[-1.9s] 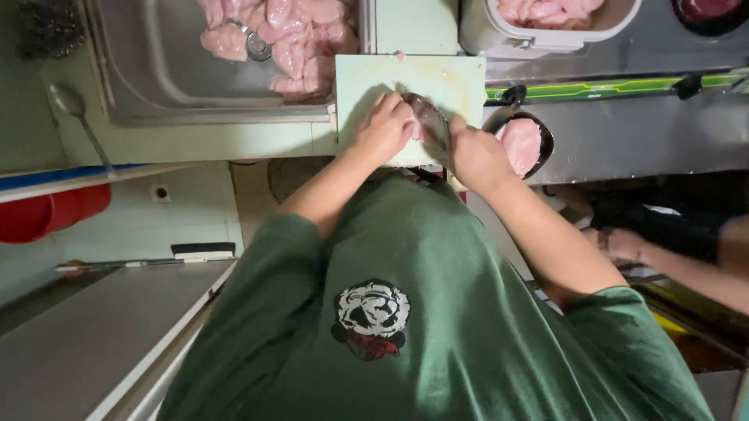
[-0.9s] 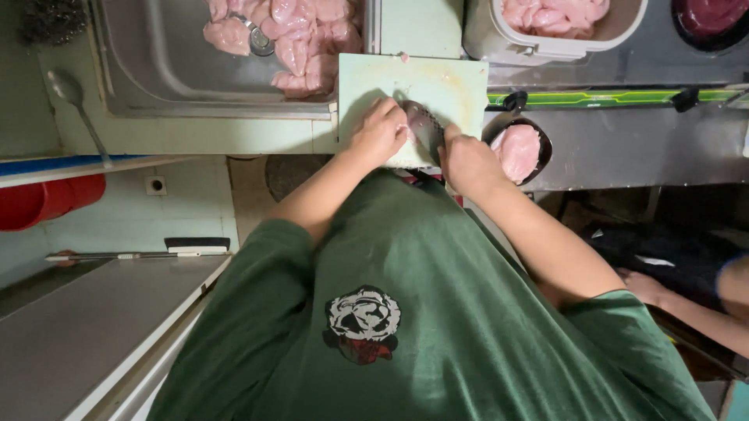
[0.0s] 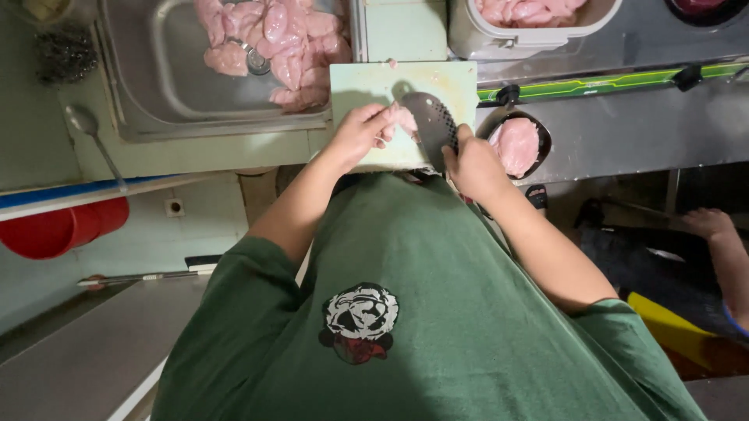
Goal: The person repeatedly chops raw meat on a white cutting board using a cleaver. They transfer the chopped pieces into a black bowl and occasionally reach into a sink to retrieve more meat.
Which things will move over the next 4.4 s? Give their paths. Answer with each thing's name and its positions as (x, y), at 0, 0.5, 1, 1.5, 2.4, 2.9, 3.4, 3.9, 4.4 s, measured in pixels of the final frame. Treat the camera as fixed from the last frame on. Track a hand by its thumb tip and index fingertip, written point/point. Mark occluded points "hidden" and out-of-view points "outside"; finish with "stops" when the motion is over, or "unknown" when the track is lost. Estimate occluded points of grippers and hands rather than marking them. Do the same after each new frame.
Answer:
dimpled steel cleaver: (433, 125) (408, 132) (480, 127) (498, 146) (480, 149) (462, 168) (458, 144) (474, 149) (474, 145)
raw chicken piece: (403, 118) (381, 129) (412, 124) (435, 111) hidden hidden hidden hidden hidden
raw chicken piece: (227, 58) (227, 58) (227, 58) (227, 58) (227, 58) (226, 79) (344, 97) (394, 106) (410, 104)
left hand: (394, 110)/(396, 119) (385, 134)/(380, 129) (392, 131)/(388, 117) (434, 142)/(439, 116) (290, 38)/(279, 23) (249, 79)/(243, 68) (352, 96)/(349, 74) (404, 127)/(394, 89) (401, 111)/(412, 90)
right hand: (447, 151)/(461, 148) (423, 153)/(433, 147) (488, 147)/(495, 151) (505, 169)/(511, 176) (484, 170)/(494, 179) (463, 186)/(475, 192) (463, 168)/(475, 171) (479, 170)/(490, 174) (483, 168)/(492, 172)

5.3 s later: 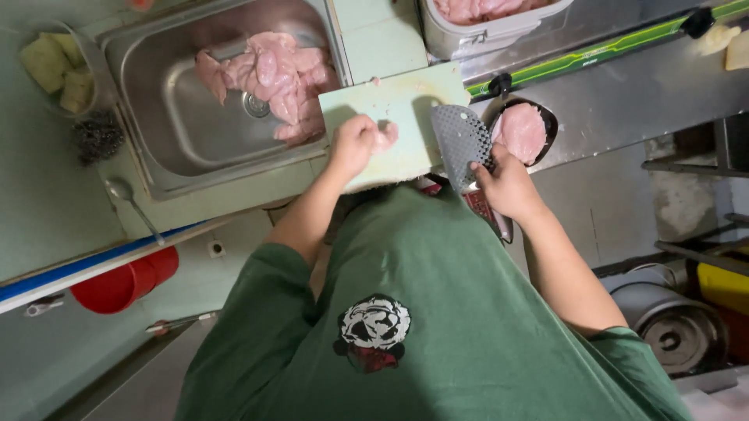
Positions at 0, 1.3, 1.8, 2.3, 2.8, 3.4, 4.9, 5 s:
dimpled steel cleaver: (462, 145) (378, 100) (392, 134) (382, 102) (485, 126) (525, 137) (417, 118) (417, 128)
raw chicken piece: (383, 134) (381, 135) (379, 135) (367, 142) (403, 132) (411, 136) (398, 130) (399, 134)
left hand: (370, 132)/(377, 137) (377, 152)/(376, 134) (378, 138)/(369, 131) (354, 141)/(350, 137) (359, 136)/(355, 111) (413, 146)/(426, 123) (421, 152)/(398, 108) (421, 154)/(398, 105)
right hand: (474, 163)/(486, 167) (395, 132)/(401, 121) (407, 156)/(415, 152) (396, 126)/(407, 119) (489, 151)/(500, 152) (522, 158)/(530, 159) (427, 145)/(440, 104) (427, 154)/(443, 116)

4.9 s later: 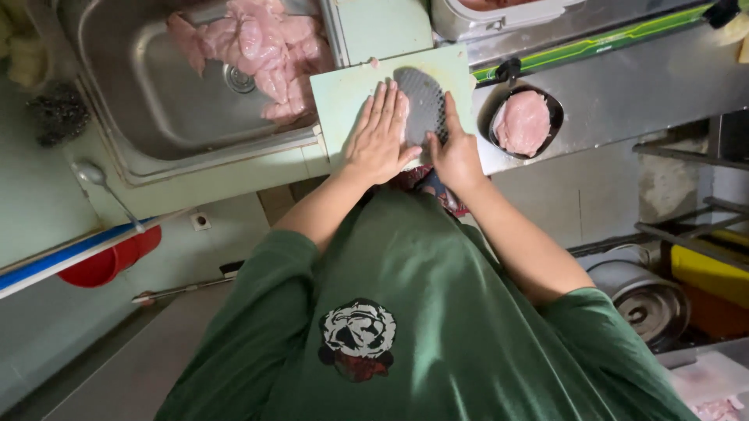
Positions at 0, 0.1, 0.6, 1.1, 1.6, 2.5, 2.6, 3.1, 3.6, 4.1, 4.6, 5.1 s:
dimpled steel cleaver: (421, 108) (421, 119) (449, 154) (463, 130) (406, 129) (392, 129) (386, 127) (397, 130) (337, 103) (425, 98) (509, 133) (499, 130)
raw chicken piece: (399, 117) (400, 121) (401, 121) (402, 121) (393, 135) (382, 134) (380, 133) (371, 132) (363, 131) (385, 121) (407, 110) hidden
left hand: (424, 146)/(401, 95) (424, 147)/(401, 93) (393, 102)/(393, 84) (390, 130)/(402, 99) (381, 138)/(383, 129) (374, 138)/(370, 133) (376, 139)/(369, 131) (360, 147)/(355, 133) (368, 152)/(363, 140) (389, 131)/(366, 101) (415, 110)/(416, 114) outside
right hand: (430, 137)/(447, 93) (430, 147)/(449, 107) (467, 176)/(477, 134) (479, 155)/(495, 107) (428, 152)/(441, 145) (418, 150)/(430, 148) (407, 145)/(414, 142) (426, 153)/(434, 149) (361, 125)/(372, 121) (434, 127)/(452, 128) (509, 156)/(516, 163) (501, 162)/(512, 173)

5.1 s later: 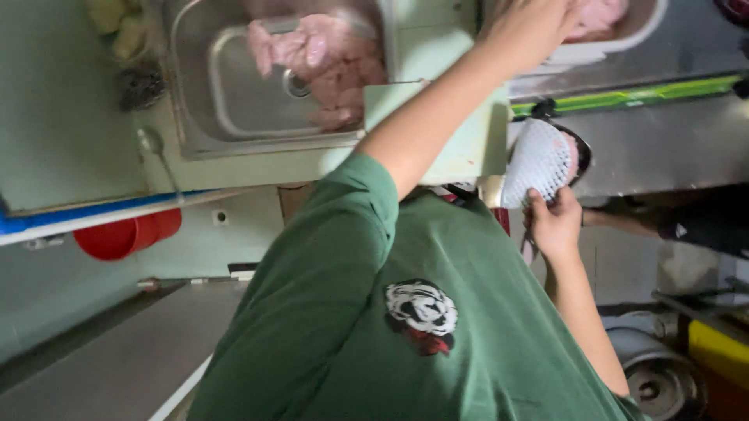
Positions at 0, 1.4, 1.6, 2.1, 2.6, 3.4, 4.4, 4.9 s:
dimpled steel cleaver: (536, 163) (491, 163) (491, 155) (528, 164) (514, 159) (434, 108) (428, 117) (468, 142)
raw chicken piece: (260, 47) (281, 64) (320, 80) (429, 121) (462, 147) (428, 147) (419, 151) (442, 137)
left hand: (569, 11)/(572, 5) (274, 64)/(279, 59) (317, 77)/(313, 67) (426, 117)/(422, 109) (453, 156)/(461, 158) (423, 160)/(426, 141) (408, 152)/(407, 144) (418, 151)/(414, 131)
right hand: (534, 191)/(543, 204) (487, 188)/(490, 202) (488, 181)/(493, 188) (529, 185)/(532, 189) (521, 189)/(534, 192) (449, 147)/(453, 136) (443, 148)/(454, 145) (478, 174)/(490, 172)

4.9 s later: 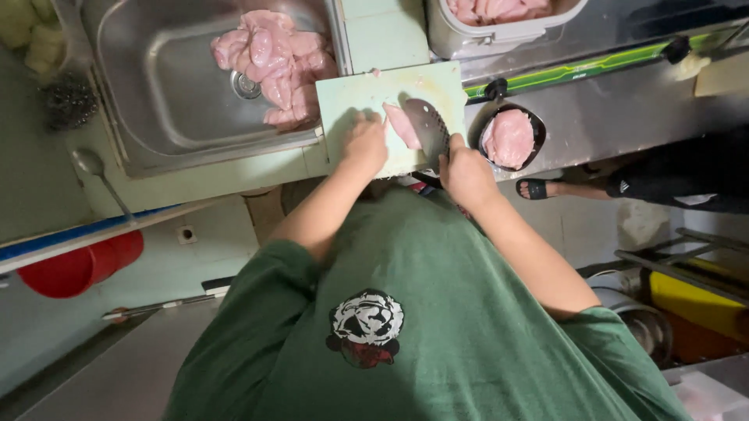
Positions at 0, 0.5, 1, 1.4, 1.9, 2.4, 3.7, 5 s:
dimpled steel cleaver: (428, 129) (450, 136) (481, 154) (452, 139) (429, 123) (419, 121) (444, 149) (402, 139)
raw chicken piece: (401, 125) (401, 125) (407, 140) (397, 128) (404, 127) (398, 124) (388, 134) (388, 145)
left hand: (380, 143)/(374, 123) (404, 12)/outside (412, 151)/(411, 141) (402, 118)/(382, 91) (423, 146)/(403, 98) (422, 145)/(398, 94) (362, 130)/(351, 114) (388, 149)/(381, 138)
right hand: (442, 159)/(454, 156) (464, 163)/(477, 163) (487, 183)/(497, 184) (459, 161)/(474, 149) (436, 149)/(451, 106) (422, 148)/(442, 110) (458, 176)/(469, 171) (419, 158)/(429, 153)

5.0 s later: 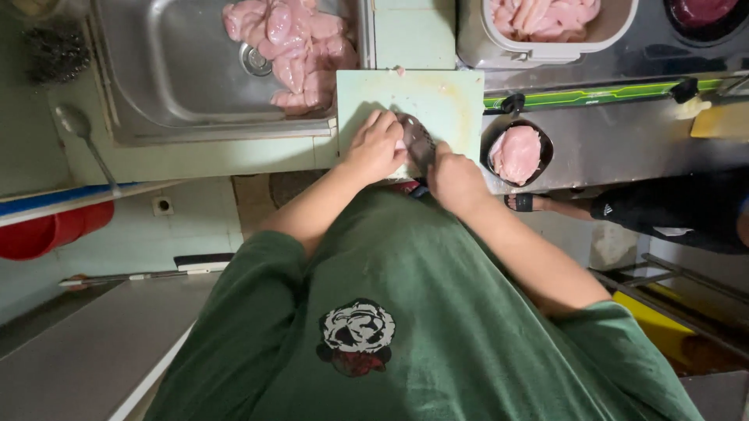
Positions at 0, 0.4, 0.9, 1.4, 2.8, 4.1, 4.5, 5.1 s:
dimpled steel cleaver: (418, 143) (417, 139) (407, 143) (407, 136) (527, 162) (463, 173) (492, 171) (498, 165)
raw chicken piece: hidden hidden hidden hidden hidden (315, 82) (307, 78) (424, 97)
left hand: (401, 150)/(396, 138) (399, 153)/(393, 139) (390, 148)/(385, 140) (388, 149)/(384, 147) outside (308, 71)/(305, 71) (292, 53)/(293, 58) (416, 101)/(430, 99)
right hand: (433, 164)/(442, 161) (433, 164)/(443, 160) (423, 167)/(428, 143) (423, 161)/(433, 149) (518, 188)/(527, 193) (466, 200)/(478, 210) (491, 198)/(503, 205) (501, 194)/(512, 197)

